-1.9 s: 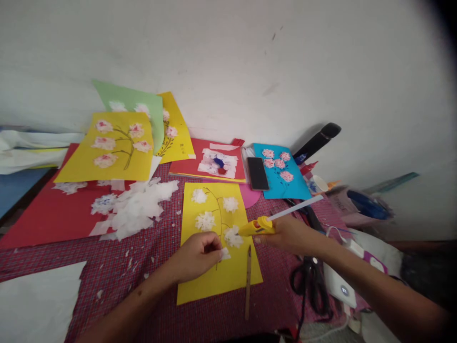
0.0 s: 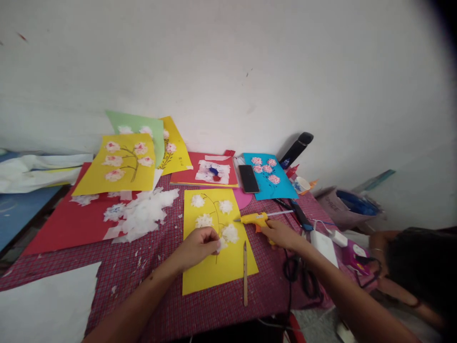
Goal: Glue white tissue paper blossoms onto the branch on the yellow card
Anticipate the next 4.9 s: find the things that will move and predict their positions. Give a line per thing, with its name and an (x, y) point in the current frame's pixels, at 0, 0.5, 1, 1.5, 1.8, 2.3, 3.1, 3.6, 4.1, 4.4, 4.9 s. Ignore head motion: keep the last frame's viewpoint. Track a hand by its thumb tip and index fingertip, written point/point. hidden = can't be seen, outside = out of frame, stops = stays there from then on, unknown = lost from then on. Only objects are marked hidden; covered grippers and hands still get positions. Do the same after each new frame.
yellow hot glue gun: (258, 221) (260, 217) (256, 211) (258, 211) (260, 220) stops
wooden stick tool with pointed tip: (245, 273) (245, 273) (245, 273) (245, 273) (245, 273) (246, 276) (252, 241) (247, 241) (244, 223) (243, 208) (239, 205)
small white tissue paper piece: (222, 244) (222, 244) (223, 245) (222, 244) (222, 242) (222, 242) (223, 244) (220, 249) (227, 239) (232, 225) (234, 229)
left hand: (221, 244)/(218, 246) (221, 244)/(218, 246) (221, 244)/(218, 247) (220, 244)/(218, 247) (220, 242)/(218, 244) (221, 241)/(218, 242) (223, 244)/(221, 245) (223, 245)/(224, 246) (232, 244)/(230, 237) (233, 226)/(232, 230) (231, 228)/(229, 235)
right hand: (260, 227)/(264, 234) (266, 225)/(266, 231) (264, 224)/(263, 217) (267, 222)/(262, 215) (265, 226)/(262, 232) (252, 265)/(246, 266) (248, 243)/(252, 242) (241, 244)/(244, 241) (238, 228)/(240, 229) (238, 210)/(239, 215) (235, 211)/(238, 217)

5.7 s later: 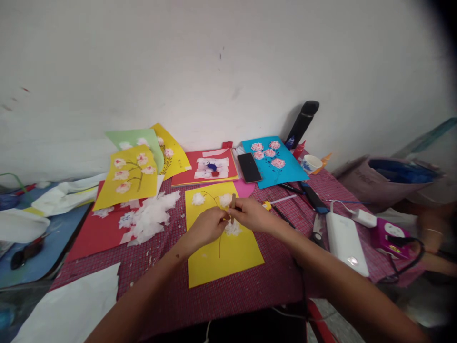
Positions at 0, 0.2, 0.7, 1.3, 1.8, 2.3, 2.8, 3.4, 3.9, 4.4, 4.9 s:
wooden stick tool with pointed tip: (233, 204) (232, 205) (231, 210) (236, 211) (236, 211) (237, 211) (238, 212) (242, 209) (254, 204) (265, 212) (292, 244)
left hand: (225, 221)/(228, 225) (224, 223)/(228, 224) (223, 226)/(226, 228) (226, 230)/(230, 227) (228, 231)/(230, 229) (228, 231)/(229, 230) (230, 233)/(232, 231) (230, 232)/(230, 233) (230, 233)/(232, 231) (227, 230)/(229, 229) (222, 236)/(234, 226)
right hand: (229, 211)/(232, 217) (230, 211)/(232, 217) (230, 217)/(232, 221) (234, 216)/(234, 221) (235, 215)/(235, 219) (237, 214)/(236, 218) (237, 214)/(236, 219) (241, 208)/(240, 214) (248, 203)/(249, 211) (263, 207)/(263, 214) (283, 242)/(280, 240)

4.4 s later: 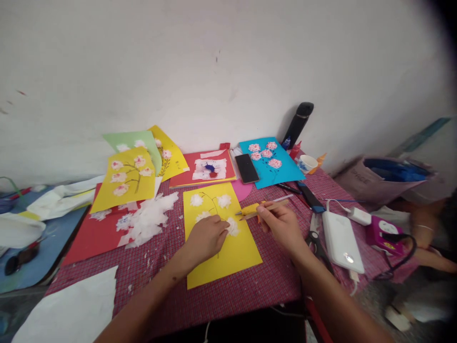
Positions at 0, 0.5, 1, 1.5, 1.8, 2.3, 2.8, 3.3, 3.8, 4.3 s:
wooden stick tool with pointed tip: (261, 212) (289, 243) (285, 249) (281, 251) (270, 252) (268, 252) (268, 251) (267, 254) stops
left hand: (225, 231)/(227, 230) (220, 236)/(232, 226) (213, 232)/(223, 222) (212, 234)/(224, 222) (195, 229)/(202, 221) (173, 215)/(175, 226) (182, 220)/(185, 214) (196, 263)/(199, 256) (186, 263)/(186, 266) (187, 265)/(190, 259)
right hand: (259, 206)/(260, 214) (280, 241)/(277, 240) (279, 248)/(277, 245) (275, 251)/(275, 247) (268, 251)/(267, 247) (265, 252)/(265, 248) (266, 253)/(264, 248) (264, 255)/(262, 250) stops

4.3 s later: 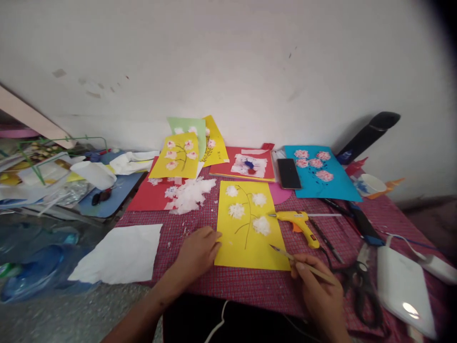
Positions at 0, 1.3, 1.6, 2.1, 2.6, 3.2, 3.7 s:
yellow hot glue gun: (298, 220) (298, 220) (298, 220) (299, 219) (317, 227) (272, 236) (248, 230)
wooden stick tool with pointed tip: (301, 264) (223, 245) (200, 228) stops
left hand: (218, 243)/(221, 239) (196, 243)/(197, 249) (184, 233)/(184, 237) (199, 251)/(210, 239) (222, 277)/(227, 263) stops
right hand: (297, 264)/(295, 259) (223, 257)/(213, 248) (249, 255)/(239, 238) (304, 232)/(305, 228) (304, 241)/(309, 234) (267, 250)/(265, 248) (245, 242)/(246, 241)

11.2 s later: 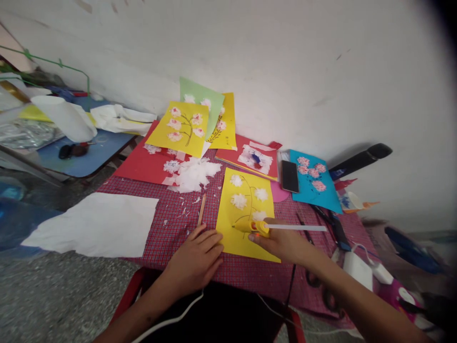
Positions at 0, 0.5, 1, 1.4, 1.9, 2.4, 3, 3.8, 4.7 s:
right hand: (251, 234)/(252, 235) (256, 236)/(248, 230) (259, 232)/(251, 229) (255, 227)/(255, 228) (250, 226)/(253, 228) (249, 229)/(246, 229) (250, 231)/(245, 228) (251, 233)/(251, 235) (255, 227)/(258, 231)

